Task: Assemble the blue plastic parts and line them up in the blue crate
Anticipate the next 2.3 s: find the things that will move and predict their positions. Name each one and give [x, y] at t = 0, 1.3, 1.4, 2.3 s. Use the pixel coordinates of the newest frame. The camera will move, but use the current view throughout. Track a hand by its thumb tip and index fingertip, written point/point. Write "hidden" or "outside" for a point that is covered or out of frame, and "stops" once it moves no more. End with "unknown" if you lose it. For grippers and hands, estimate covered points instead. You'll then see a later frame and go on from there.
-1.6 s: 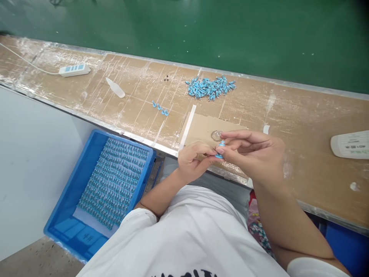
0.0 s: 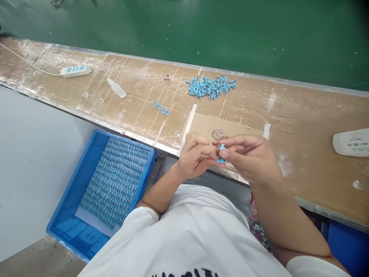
small blue plastic assembly: [221, 154] [228, 152] [228, 152] [211, 147]
left hand: [223, 169]/[217, 158] [229, 164]/[222, 156] [228, 161]/[223, 156] [211, 157]/[204, 146]
right hand: [220, 153]/[220, 145] [228, 151]/[230, 143] [228, 152]/[230, 143] [210, 147]/[218, 137]

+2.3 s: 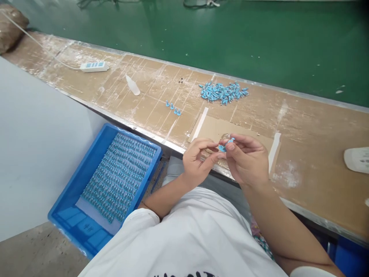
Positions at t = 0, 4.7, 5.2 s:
left hand: [224, 156]/[218, 145] [120, 217]/[119, 219] [120, 218]/[118, 220]

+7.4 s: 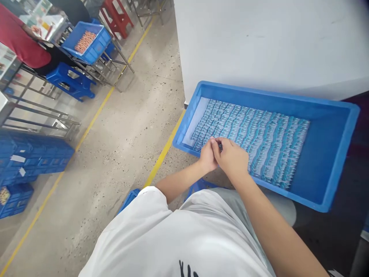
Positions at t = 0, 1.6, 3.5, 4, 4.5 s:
left hand: [215, 137]/[221, 142] [190, 117]/[195, 120] [189, 147]/[188, 142] [194, 143]/[190, 143] unknown
right hand: [215, 142]/[218, 141] [264, 213]/[264, 212] [257, 213]/[256, 211] stops

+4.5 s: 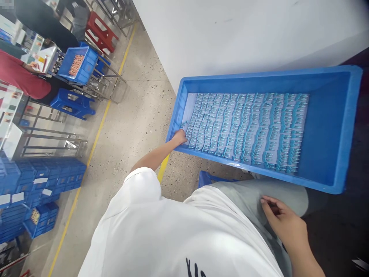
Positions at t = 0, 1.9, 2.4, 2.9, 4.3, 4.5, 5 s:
small blue plastic part: hidden hidden [220, 141] [232, 148] hidden hidden hidden
right hand: [263, 203]/[263, 200] [262, 202]/[262, 199] [250, 161]/[239, 159] [237, 147]/[233, 147] [232, 161]/[232, 162] stops

